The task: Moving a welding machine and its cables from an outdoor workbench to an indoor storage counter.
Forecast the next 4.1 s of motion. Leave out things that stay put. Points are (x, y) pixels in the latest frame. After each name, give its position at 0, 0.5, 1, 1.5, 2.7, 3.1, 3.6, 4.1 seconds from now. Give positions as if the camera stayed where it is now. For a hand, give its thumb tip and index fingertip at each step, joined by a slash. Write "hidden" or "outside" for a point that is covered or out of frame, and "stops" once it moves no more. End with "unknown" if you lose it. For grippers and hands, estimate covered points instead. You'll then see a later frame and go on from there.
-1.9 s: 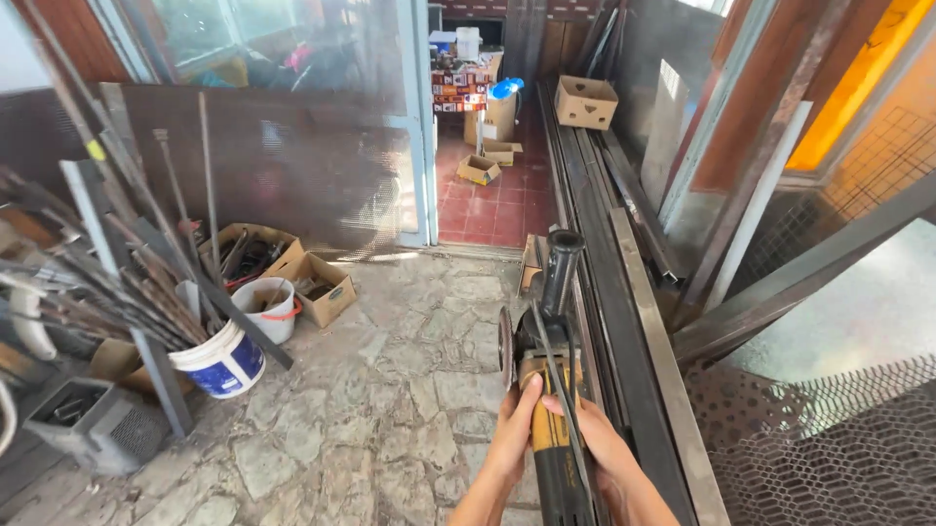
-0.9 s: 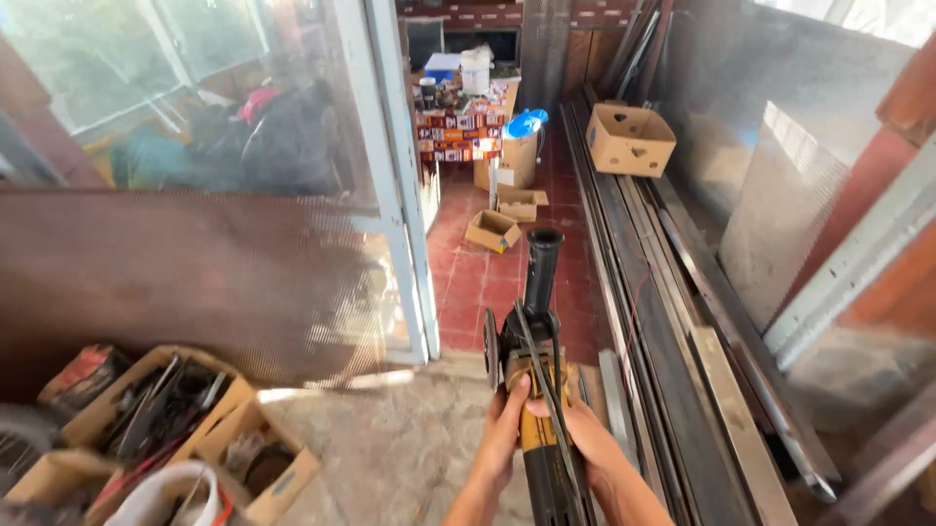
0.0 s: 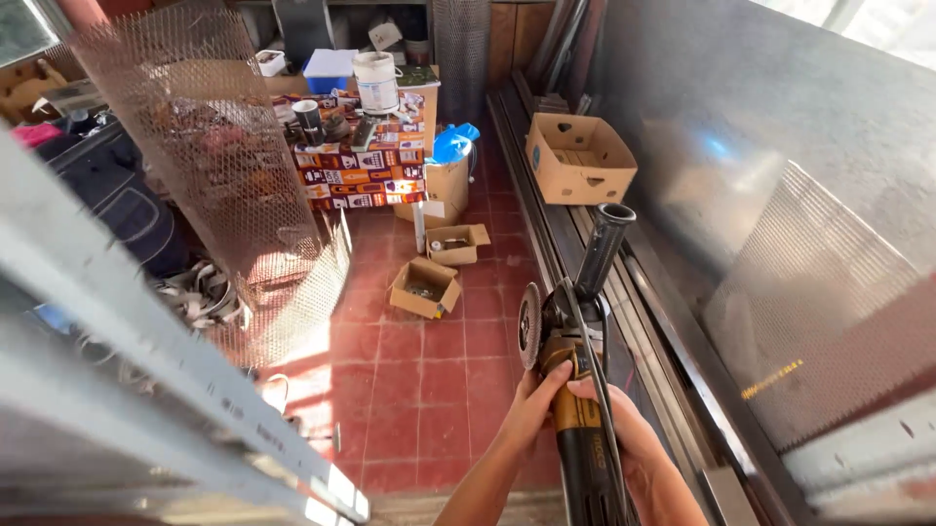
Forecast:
yellow and black angle grinder: (575, 387) (540, 194) (529, 114) (523, 65) (514, 5) outside outside outside
left hand: (567, 363)/(565, 354) (533, 168)/(537, 179) (524, 95)/(526, 107) (516, 47)/(519, 58) outside/(514, 2) outside/(503, 1) outside outside
right hand: (571, 386)/(560, 391) (535, 192)/(534, 204) (527, 111)/(525, 121) (521, 67)/(520, 76) (513, 5)/(511, 12) outside/(501, 4) outside outside

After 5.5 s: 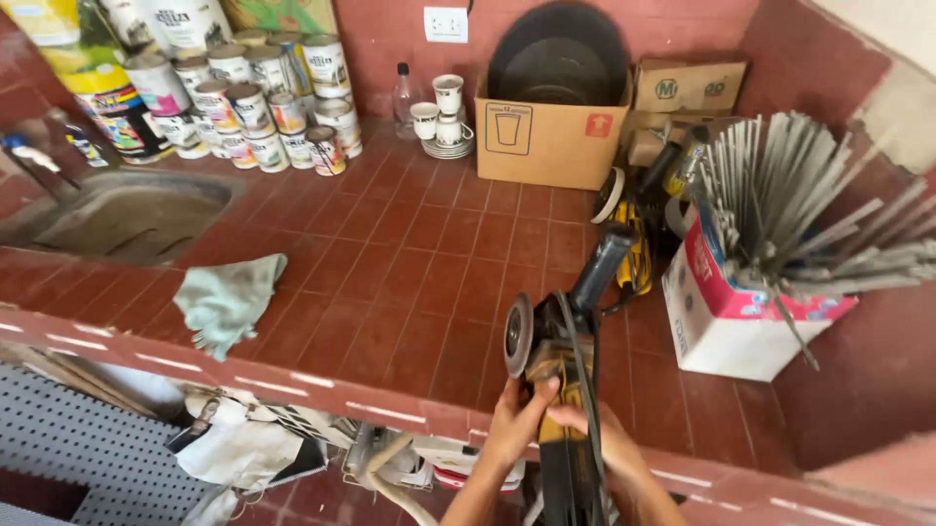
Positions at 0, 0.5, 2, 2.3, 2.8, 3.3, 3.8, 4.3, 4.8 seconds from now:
yellow and black angle grinder: (562, 406) (582, 250) (582, 221) (571, 214) (572, 210) (572, 210) hidden hidden hidden
left hand: (551, 379)/(542, 366) (578, 233)/(554, 249) (578, 204)/(551, 214) (568, 213)/(546, 222) (495, 296)/(500, 291) (522, 332)/(556, 343) outside unknown
right hand: (549, 408)/(545, 399) (568, 245)/(580, 257) (565, 196)/(580, 214) (578, 200)/(579, 220) (628, 301)/(612, 300) (716, 498)/(688, 457) unknown

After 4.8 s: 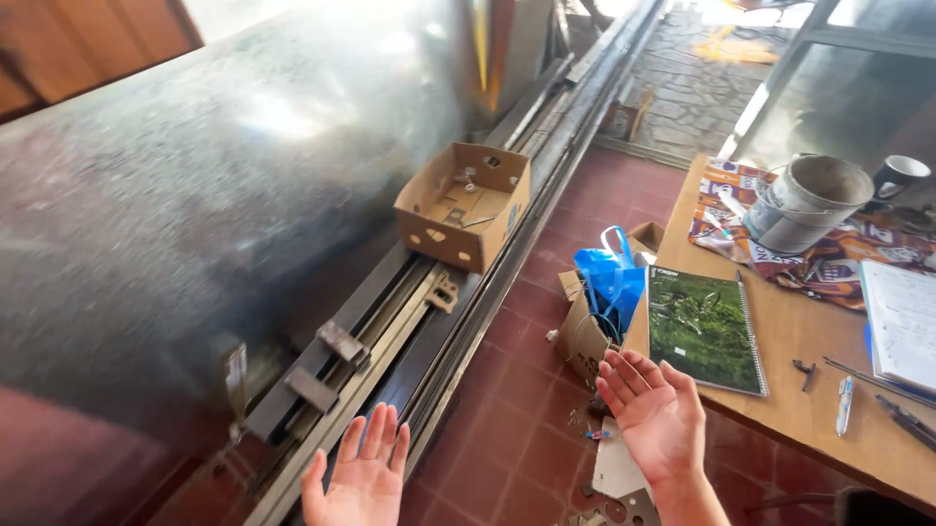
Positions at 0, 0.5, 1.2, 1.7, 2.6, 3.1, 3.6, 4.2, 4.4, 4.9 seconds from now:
left hand: (321, 450)/(362, 422) (426, 216)/(454, 208) (458, 97)/(478, 94) (477, 64)/(492, 61) outside outside outside outside outside outside
right hand: (667, 369)/(631, 356) (647, 212)/(628, 213) (622, 60)/(607, 65) (624, 27)/(612, 33) outside outside outside outside outside outside

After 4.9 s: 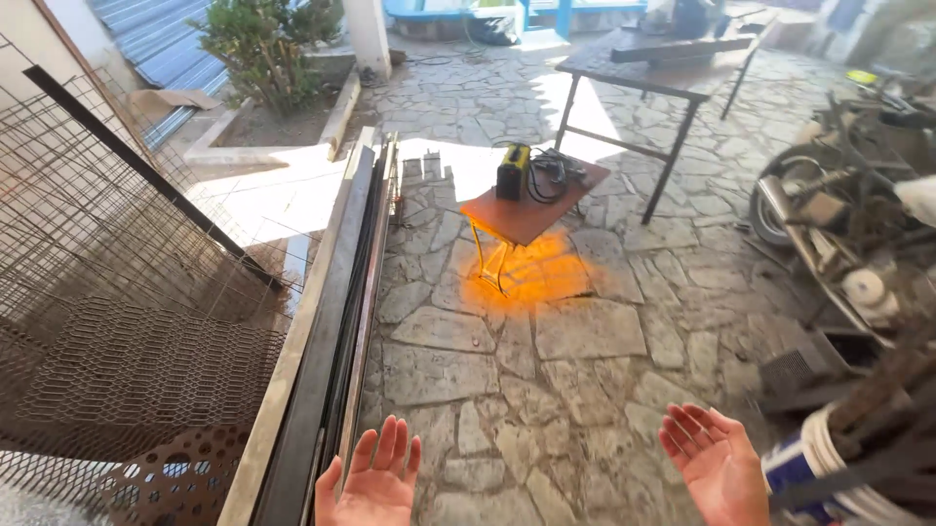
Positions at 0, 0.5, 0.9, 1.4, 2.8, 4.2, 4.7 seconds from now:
left hand: (334, 459)/(370, 434) (302, 329)/(326, 318) (317, 182)/(337, 175) (325, 105)/(339, 101) (441, 16)/(450, 17) (513, 8)/(520, 10) (507, 10)/(515, 12)
right hand: (712, 414)/(687, 410) (549, 219)/(538, 223) (503, 140)/(495, 148) (465, 71)/(455, 76) (528, 19)/(527, 25) (556, 61)/(556, 64) (518, 145)/(519, 157)

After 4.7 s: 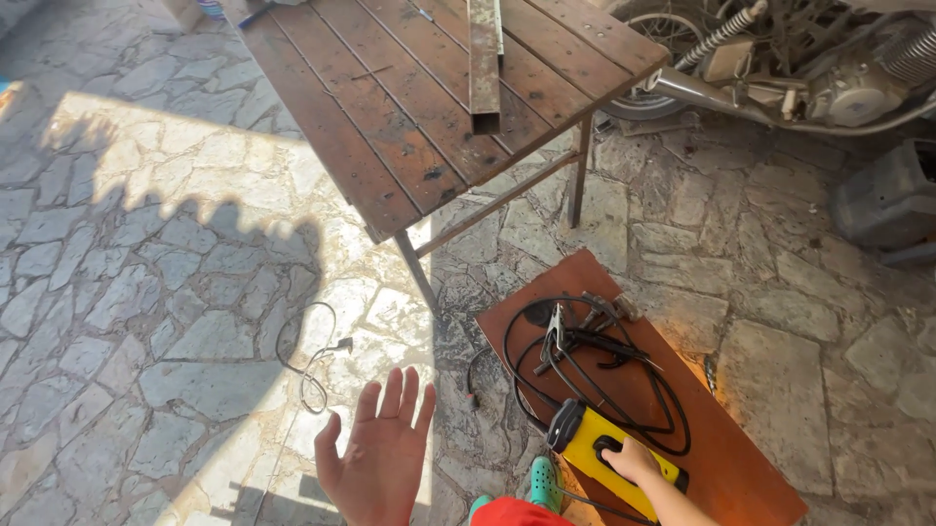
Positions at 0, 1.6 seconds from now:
yellow welding machine: (614, 459) (547, 442)
right hand: (600, 449)/(618, 452) (337, 484)/(343, 480)

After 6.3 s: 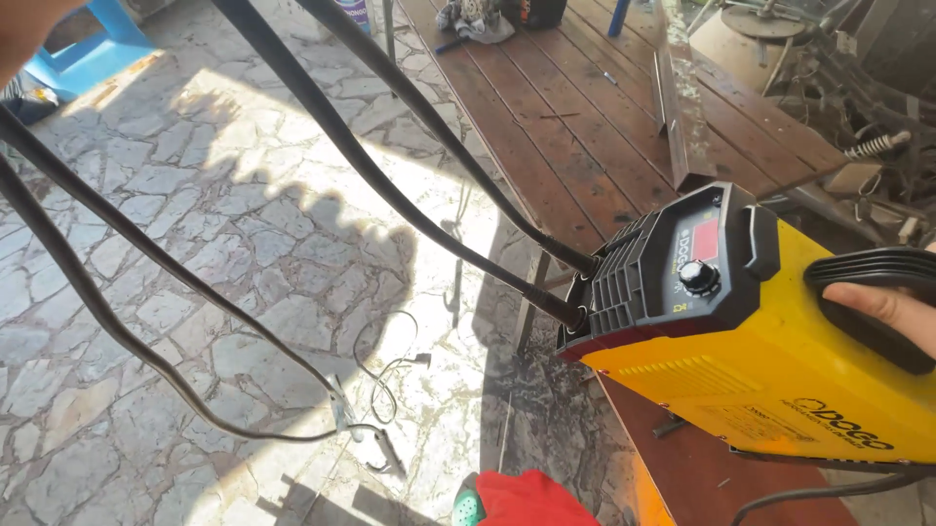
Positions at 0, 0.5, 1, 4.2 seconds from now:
yellow welding machine: hidden (677, 286) (638, 207) (554, 166)
black welding cables with clamps: hidden hidden outside (426, 114)
black welder power cord: (812, 494) (812, 494) hidden (552, 399)

